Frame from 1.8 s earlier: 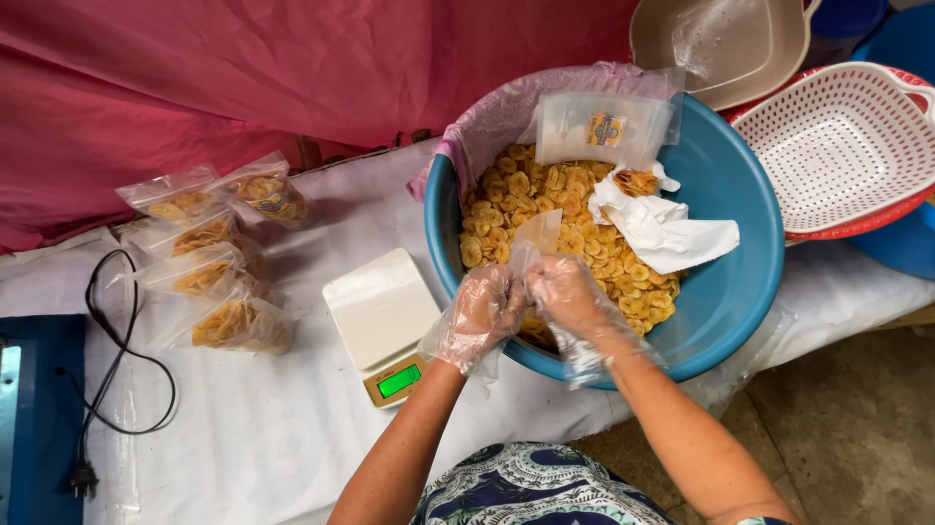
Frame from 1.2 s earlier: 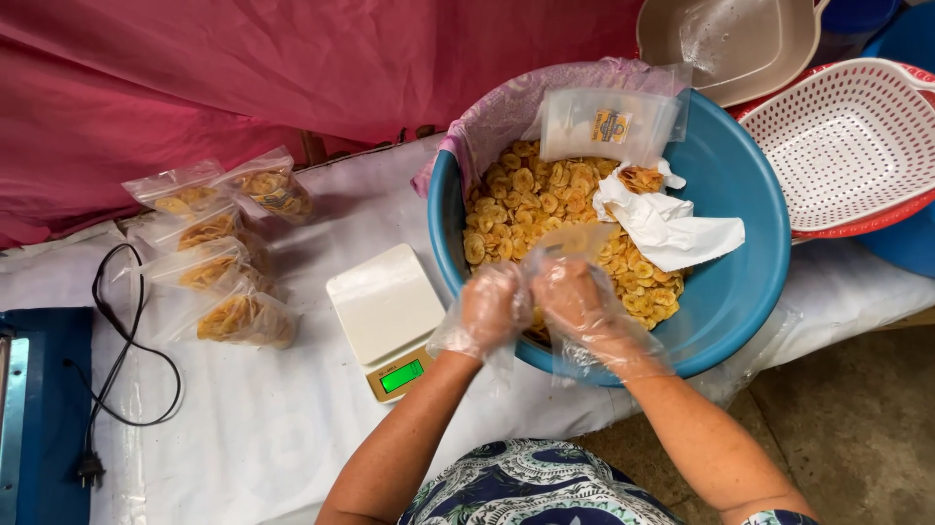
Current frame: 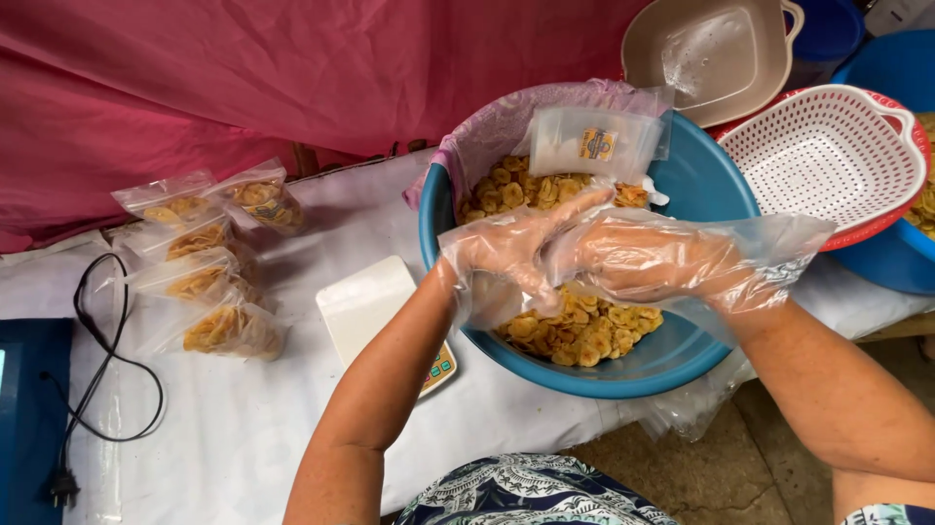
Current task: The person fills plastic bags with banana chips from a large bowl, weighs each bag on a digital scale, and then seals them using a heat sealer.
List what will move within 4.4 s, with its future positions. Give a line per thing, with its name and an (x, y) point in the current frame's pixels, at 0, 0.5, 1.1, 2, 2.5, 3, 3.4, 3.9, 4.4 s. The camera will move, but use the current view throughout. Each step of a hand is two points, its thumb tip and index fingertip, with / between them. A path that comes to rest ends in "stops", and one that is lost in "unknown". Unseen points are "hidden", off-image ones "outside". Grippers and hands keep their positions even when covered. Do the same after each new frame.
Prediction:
clear labeled plastic bag: (567, 251) (571, 267) (561, 268) (440, 226) (437, 222) (438, 227) (470, 230) (523, 229) (535, 230)
left hand: (558, 315)/(606, 183) (549, 312)/(589, 250) (551, 323)/(573, 263) (471, 241)/(422, 172) (469, 226)/(411, 171) (472, 227)/(407, 172) (518, 254)/(454, 169) (547, 260)/(512, 173) (548, 246)/(526, 177)
right hand: (577, 278)/(555, 269) (578, 225)/(576, 229) (598, 246)/(554, 247) (506, 214)/(498, 195) (469, 214)/(484, 204) (501, 314)/(493, 289) (511, 330)/(492, 273) (559, 246)/(559, 217) (545, 228)/(557, 225)

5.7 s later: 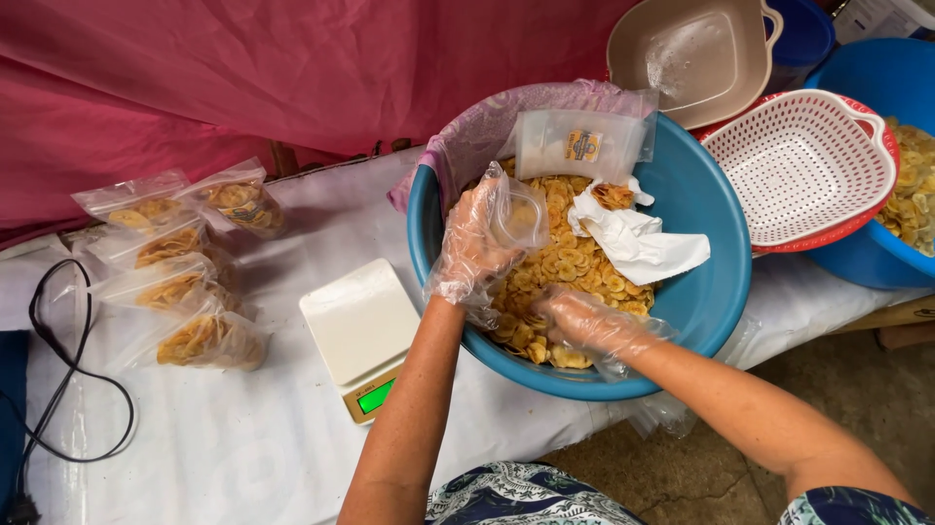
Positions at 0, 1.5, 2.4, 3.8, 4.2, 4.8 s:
clear labeled plastic bag: (516, 216) (532, 229) (523, 195) (537, 191) (548, 197) (563, 197)
left hand: (541, 246)/(507, 184) (529, 254)/(511, 197) (539, 260)/(483, 158) (488, 204)/(487, 205) (477, 201)/(479, 206) (505, 217)/(479, 181)
right hand: (555, 331)/(532, 308) (562, 215)/(561, 207) (550, 147)/(550, 126) (599, 171)/(595, 175) (616, 174)/(611, 179) (619, 169)/(617, 174)

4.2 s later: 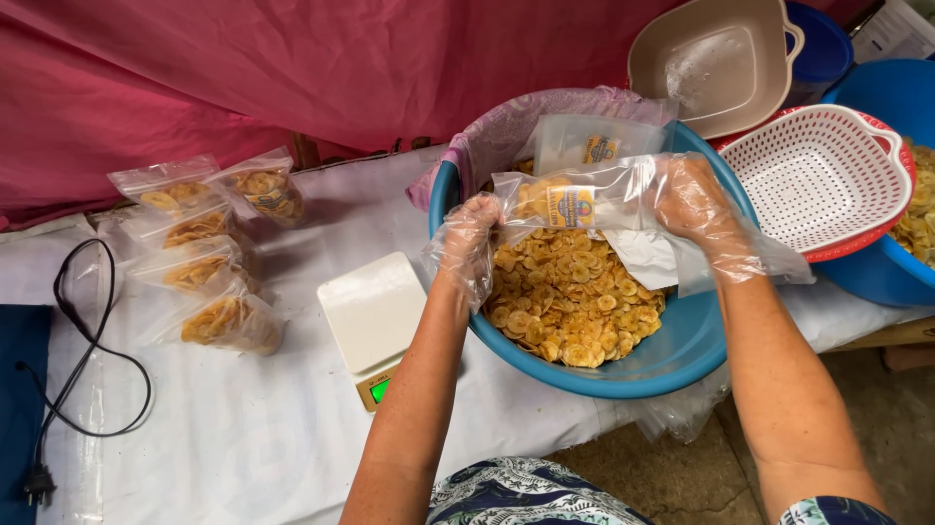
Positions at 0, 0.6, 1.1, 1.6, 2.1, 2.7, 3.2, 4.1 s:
clear labeled plastic bag: (567, 201) (581, 202) (510, 208) (522, 216) (475, 205) (474, 207) (474, 208) (486, 207)
left hand: (496, 203)/(498, 208) (523, 219)/(499, 184) (534, 239)/(500, 172) (548, 267)/(510, 176) (513, 225)/(459, 170) (509, 219)/(451, 167) (509, 224)/(452, 170) (520, 228)/(460, 166)
right hand: (635, 181)/(629, 186) (637, 177)/(635, 182) (522, 207)/(533, 206) (519, 235)/(543, 213) (531, 177)/(532, 192) (512, 326)/(495, 296) (510, 274)/(505, 259) (538, 317)/(517, 275)

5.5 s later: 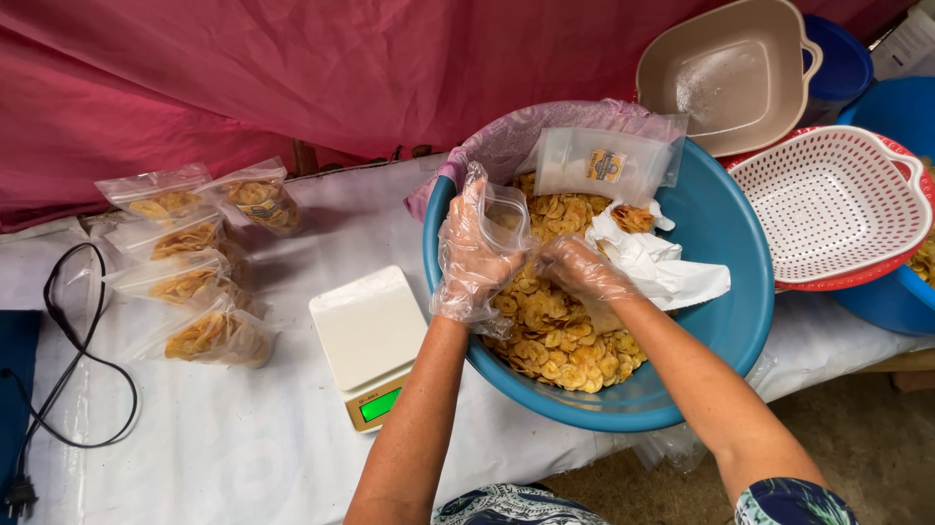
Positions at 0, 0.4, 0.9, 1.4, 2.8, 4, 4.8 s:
clear labeled plastic bag: (503, 222) (507, 227) (504, 226) (513, 225) (556, 229) (534, 228) (531, 221)
left hand: (524, 250)/(485, 179) (528, 249)/(488, 181) (534, 249)/(485, 178) (540, 255)/(493, 178) (570, 270)/(542, 190) (550, 257)/(529, 209) (548, 253)/(515, 189)
right hand: (541, 265)/(534, 266) (508, 274)/(511, 273) (541, 349)/(513, 281) (563, 307)/(543, 284) (576, 221)/(579, 209) (564, 206)/(567, 210) (583, 379)/(585, 352)

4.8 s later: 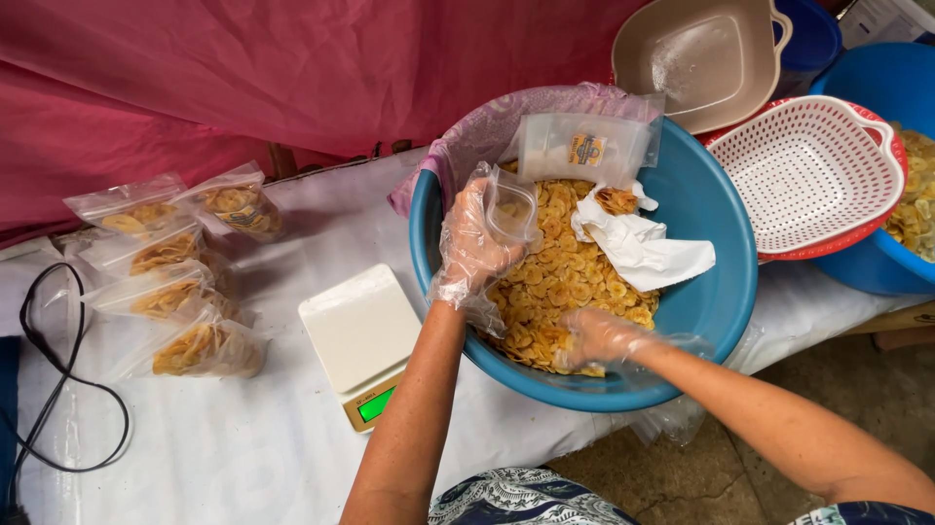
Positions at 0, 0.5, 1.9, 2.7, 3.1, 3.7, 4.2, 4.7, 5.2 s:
clear labeled plastic bag: (510, 211) (531, 225) (479, 239) (498, 216) (529, 229) (549, 226) (527, 225) (504, 226) (517, 220)
handful of banana chips: hidden hidden hidden (540, 295) (585, 213) (556, 212) hidden hidden hidden
left hand: (528, 242)/(491, 180) (544, 257)/(516, 186) (500, 224)/(459, 171) (518, 242)/(487, 166) (534, 264)/(517, 183) (551, 272)/(527, 183) (541, 255)/(507, 174) (509, 230)/(471, 175) (484, 203)/(487, 200)
right hand: (571, 365)/(571, 339) (594, 270)/(570, 245) (527, 360)/(529, 339) (546, 311)/(532, 286) (577, 231)/(573, 203) (573, 227)/(565, 184) (533, 227)/(523, 198) (545, 220)/(537, 209) (558, 206)/(549, 204)

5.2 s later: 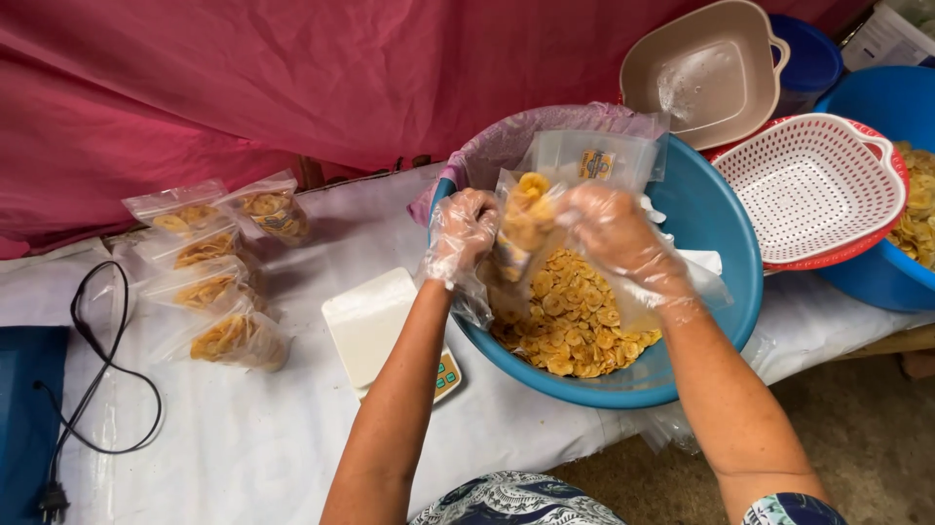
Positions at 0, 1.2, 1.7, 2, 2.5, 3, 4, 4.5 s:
clear labeled plastic bag: (522, 230) (547, 213) (577, 186) (582, 186) (543, 209) (516, 284) (474, 455) (474, 454)
left hand: (491, 216)/(494, 213) (489, 201)/(487, 227) (544, 261)/(531, 262) (523, 266)/(534, 253) (561, 250)/(541, 192) (543, 332)/(530, 245) (488, 496)/(471, 413) (491, 493)/(474, 413)
right hand: (560, 217)/(551, 215) (598, 216)/(597, 226) (609, 179)/(616, 171) (629, 159)/(639, 155) (587, 194)/(582, 200) (553, 316)/(550, 288) (497, 470)/(482, 412) (497, 465)/(477, 412)

